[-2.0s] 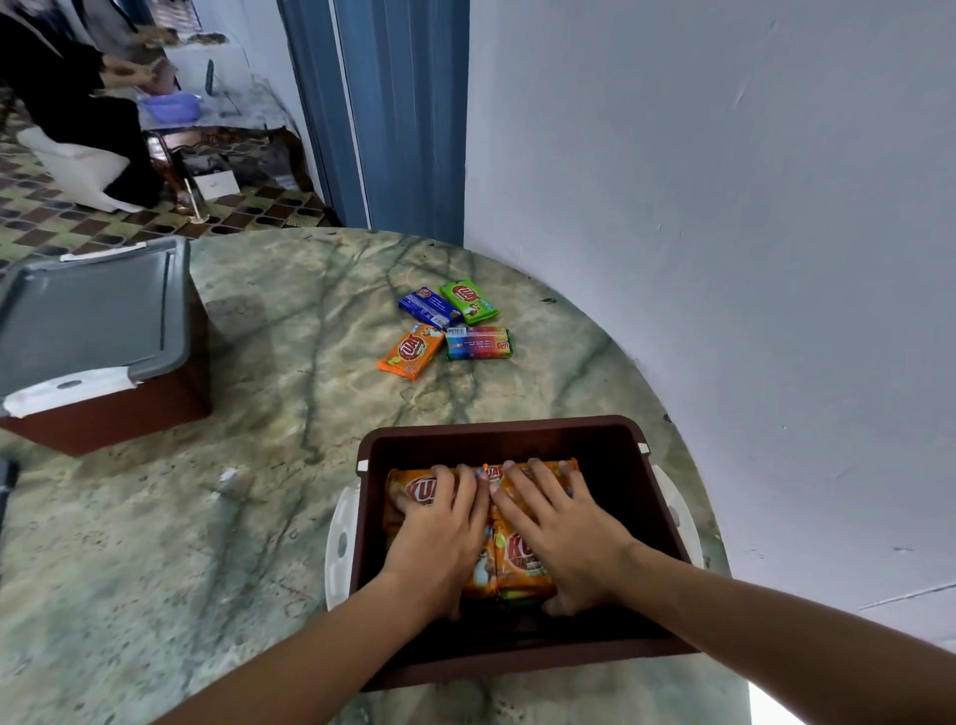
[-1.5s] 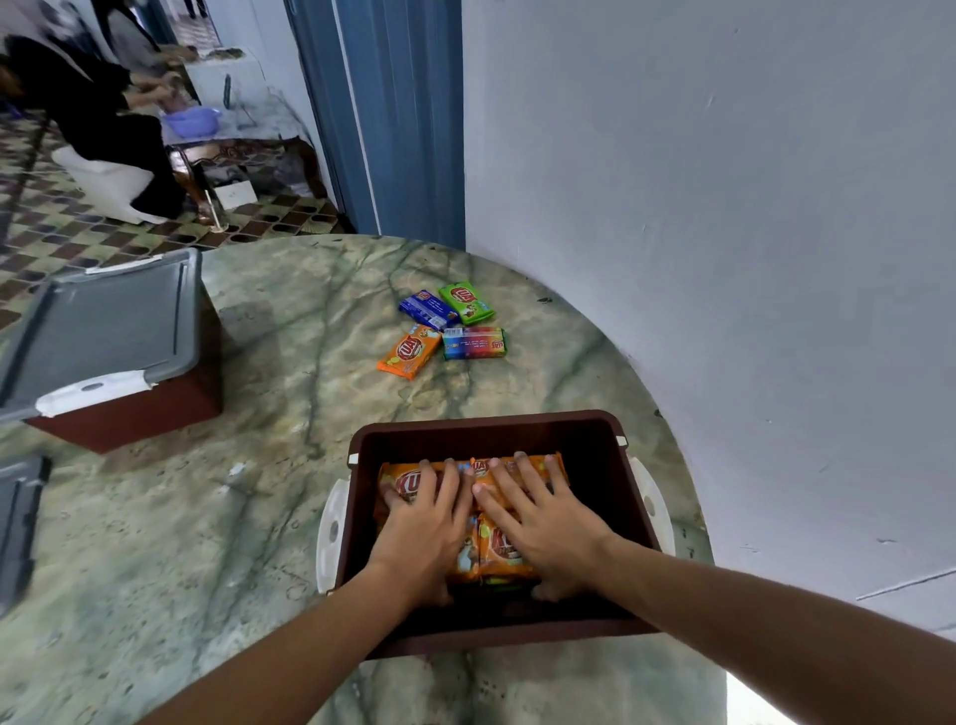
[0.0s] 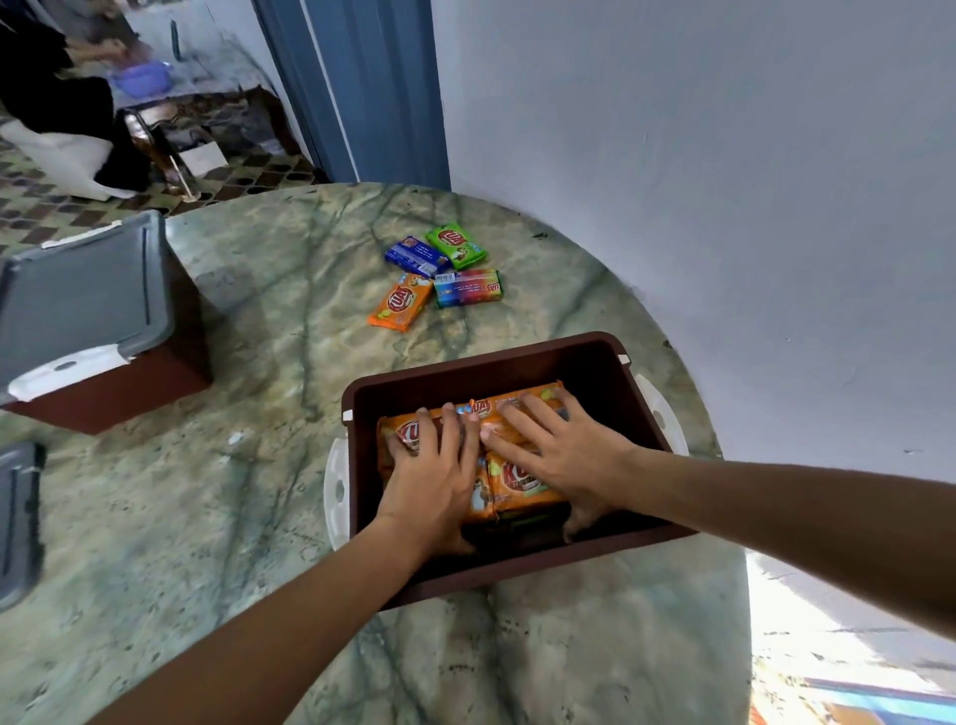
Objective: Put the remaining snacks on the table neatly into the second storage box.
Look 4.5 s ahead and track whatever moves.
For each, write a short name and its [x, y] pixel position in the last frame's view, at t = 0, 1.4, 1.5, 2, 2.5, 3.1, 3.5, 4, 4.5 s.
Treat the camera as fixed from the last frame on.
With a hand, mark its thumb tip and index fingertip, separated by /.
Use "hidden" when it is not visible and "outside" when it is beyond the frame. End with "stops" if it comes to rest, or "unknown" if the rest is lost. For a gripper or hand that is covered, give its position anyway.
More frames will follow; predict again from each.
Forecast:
orange snack packet: [400, 302] [421, 292] [423, 304] [448, 369] [448, 424] stops
rainbow snack packet: [468, 287] [454, 299] [459, 310] [543, 339] [491, 416] [492, 411] stops
left hand: [480, 536]/[469, 410] [422, 307]/[411, 285] [426, 313]/[412, 289] [455, 405]/[463, 342] [434, 447]/[453, 406] [453, 451]/[456, 387] [443, 449]/[450, 397] [449, 456]/[448, 401] [473, 511]/[445, 406]
right hand: [554, 528]/[482, 420] [475, 300]/[467, 279] [481, 313]/[470, 287] [564, 365]/[535, 304] [519, 446]/[515, 426] [488, 453]/[503, 406] [509, 449]/[506, 406] [504, 446]/[498, 390] [511, 493]/[497, 385]

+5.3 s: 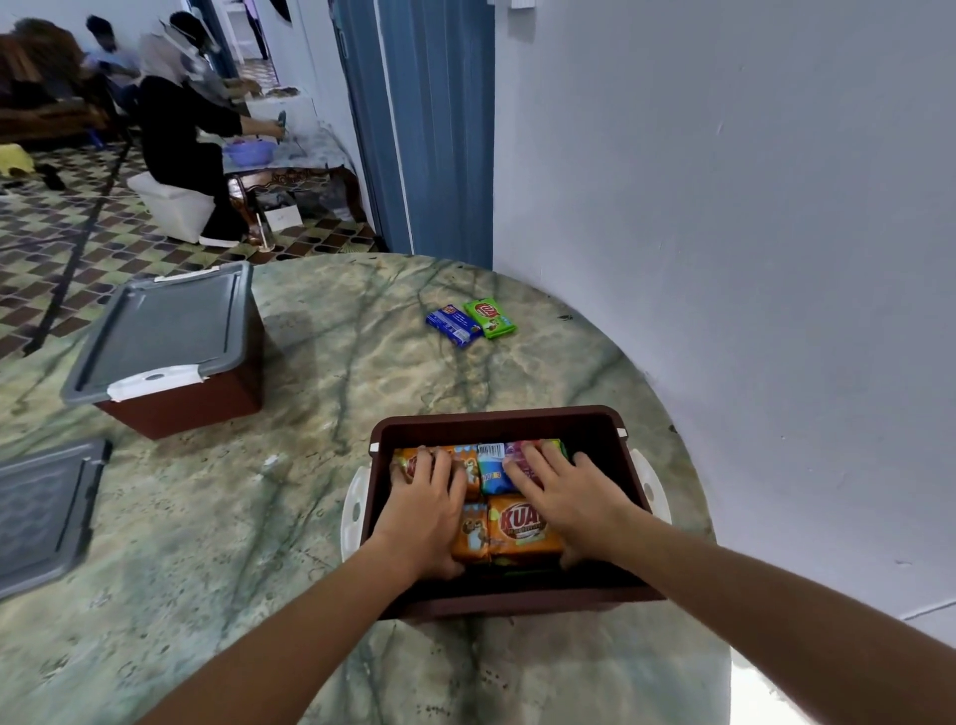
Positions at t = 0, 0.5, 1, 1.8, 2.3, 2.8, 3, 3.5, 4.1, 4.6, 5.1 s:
orange snack packet: [442, 469] [445, 468] [441, 468] [446, 344] stops
rainbow snack packet: [512, 465] [513, 466] [510, 336] stops
blue snack packet: [454, 324] [454, 324] [454, 324] [454, 324] [454, 324] [459, 321] [457, 324] [447, 270] [463, 379] [463, 373] [293, 562]
green snack packet: [490, 317] [490, 317] [490, 317] [490, 317] [490, 317] [487, 311] [481, 314] [490, 266] [517, 372] [512, 374] [172, 664]
brown storage box with white latches: [508, 513] [508, 513] [508, 513] [503, 458] [501, 370] [505, 360] [505, 360] [505, 360] [505, 360] [505, 360] [503, 369]
left hand: [468, 560]/[460, 456] [467, 557]/[461, 454] [468, 558]/[459, 456] [384, 389]/[403, 421] [398, 319]/[395, 339] [445, 323]/[465, 305] [449, 331]/[469, 311] [451, 286]/[438, 261] [469, 390]/[458, 353] [479, 377]/[456, 350] [388, 350]/[411, 370]
right hand: [553, 560]/[507, 450] [523, 435]/[538, 456] [530, 481]/[543, 488] [604, 369]/[594, 417] [572, 293]/[581, 299] [487, 307]/[484, 298] [477, 322]/[483, 315] [493, 291]/[493, 247] [545, 382]/[509, 349] [520, 353]/[506, 333] [590, 313]/[586, 347]

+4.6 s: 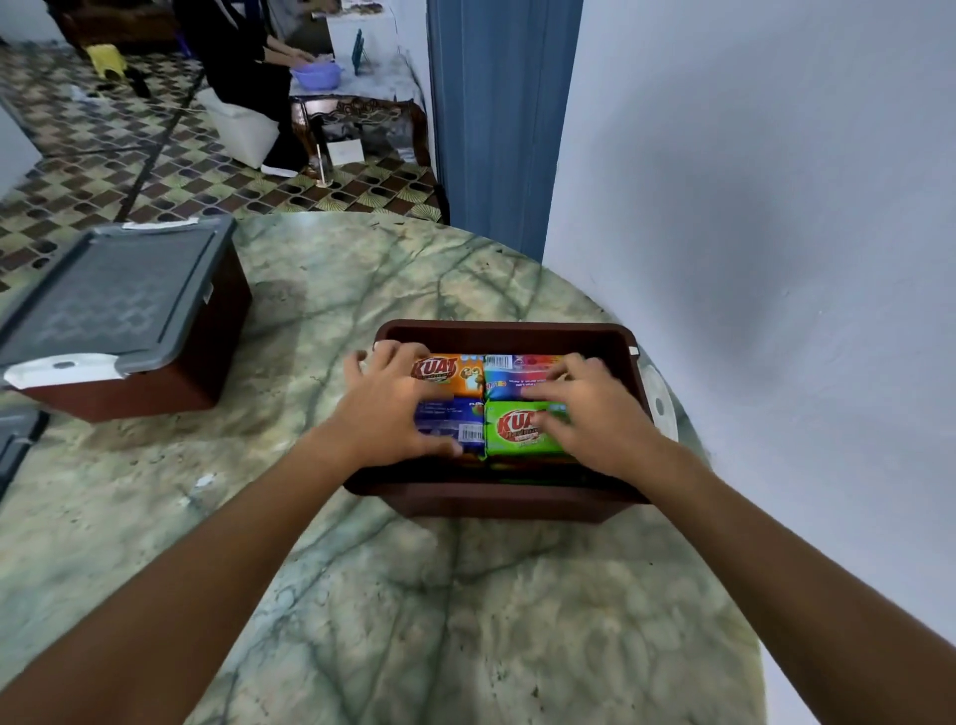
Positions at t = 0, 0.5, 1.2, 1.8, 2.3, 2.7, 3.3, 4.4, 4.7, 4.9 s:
blue snack packet: [451, 425] [287, 526] [287, 526] [287, 526] [287, 526] [287, 526] [287, 526] outside [23, 539] [23, 539]
green snack packet: [523, 428] outside outside outside outside outside outside [38, 710] outside outside
brown storage box with white latches: [508, 419] [506, 430] [219, 610] outside outside outside outside outside stops
left hand: [466, 443]/[449, 389] [355, 378]/[382, 410] outside/[10, 650] outside outside outside outside outside/[36, 612] outside/[4, 696] [22, 664]/[38, 713]
right hand: [533, 416]/[520, 380] [649, 374]/[633, 417] [374, 492]/[376, 543] [58, 702]/outside [39, 701]/outside outside outside outside/[14, 722] outside outside

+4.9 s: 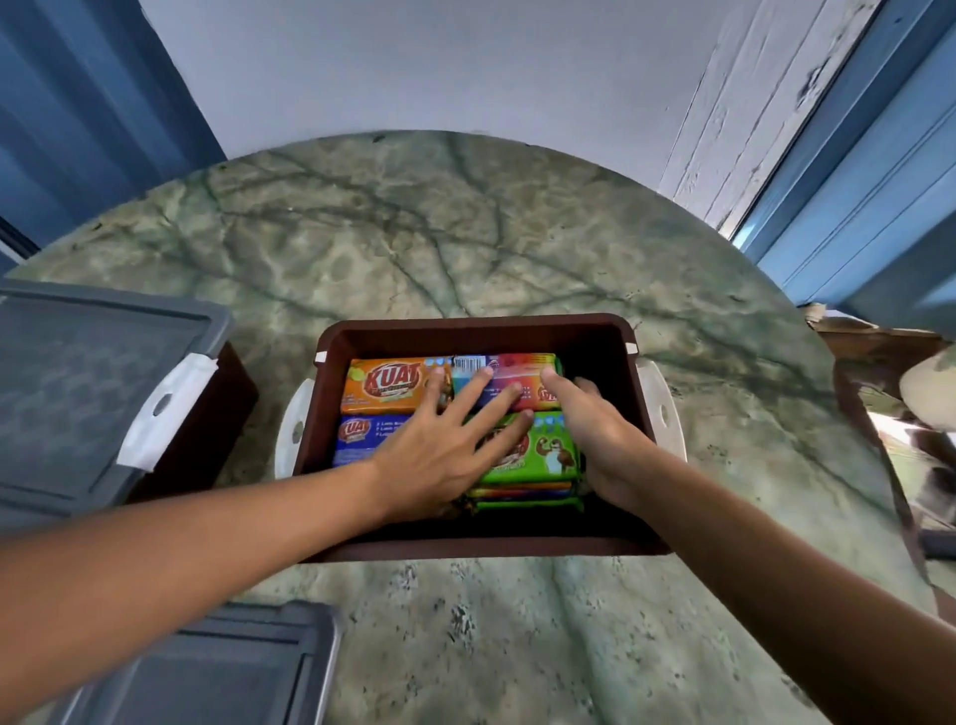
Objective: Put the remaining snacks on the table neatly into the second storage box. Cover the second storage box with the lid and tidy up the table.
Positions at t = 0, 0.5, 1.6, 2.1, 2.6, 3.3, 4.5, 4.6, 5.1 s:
blue snack packet: [369, 438] [369, 438] [369, 438] [424, 446] [409, 448] [409, 448] [409, 448] [409, 448] hidden
green snack packet: [529, 450] [529, 450] [529, 450] [511, 444] [481, 457] [481, 457] hidden hidden hidden
brown storage box with white latches: [481, 438] [499, 439] [466, 498] stops
grey plastic lid: [209, 676] [209, 676] [209, 676] [209, 676] [209, 676] [209, 676] outside outside outside
left hand: [458, 485]/[510, 400] [450, 505]/[506, 410] [534, 507]/[570, 429] [406, 495]/[421, 369] [420, 476]/[418, 388] [408, 434]/[414, 388] outside outside outside
right hand: [541, 366]/[560, 370] [608, 334]/[594, 315] [598, 401]/[569, 367] [510, 383]/[528, 414] [481, 512]/[443, 366] [477, 499]/[444, 366] [179, 647]/[195, 600] [174, 656]/[199, 600] [104, 520]/[98, 524]

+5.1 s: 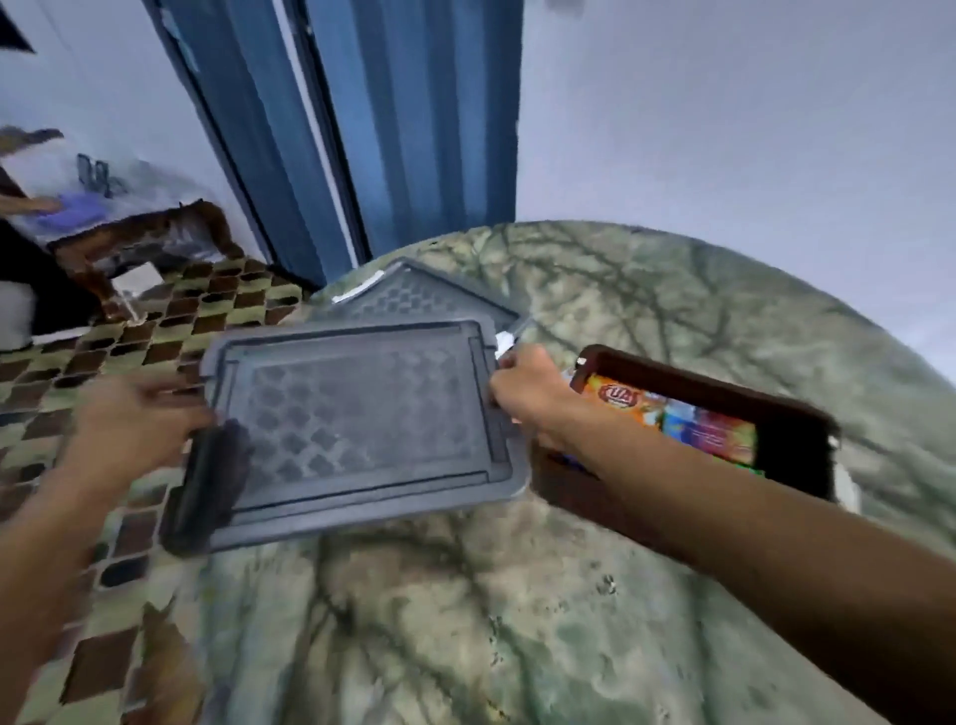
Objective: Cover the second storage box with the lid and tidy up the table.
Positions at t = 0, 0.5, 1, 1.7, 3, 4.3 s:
grey plastic lid: [356, 425] [689, 442] [693, 450] [696, 444] [705, 445] [705, 445]
brown storage box with grey lid: [421, 296] [421, 296] [421, 296] [421, 296] [437, 353] [439, 342]
left hand: [216, 427]/[198, 401] [588, 391]/[585, 371] [581, 391]/[570, 394] [639, 440]/[607, 386] [376, 320]/[369, 324] [494, 430]/[538, 373]
right hand: [493, 387]/[489, 388] [856, 491]/[837, 480] [840, 490]/[849, 514] [739, 465]/[858, 468] [498, 373]/[537, 356] [545, 456]/[575, 381]

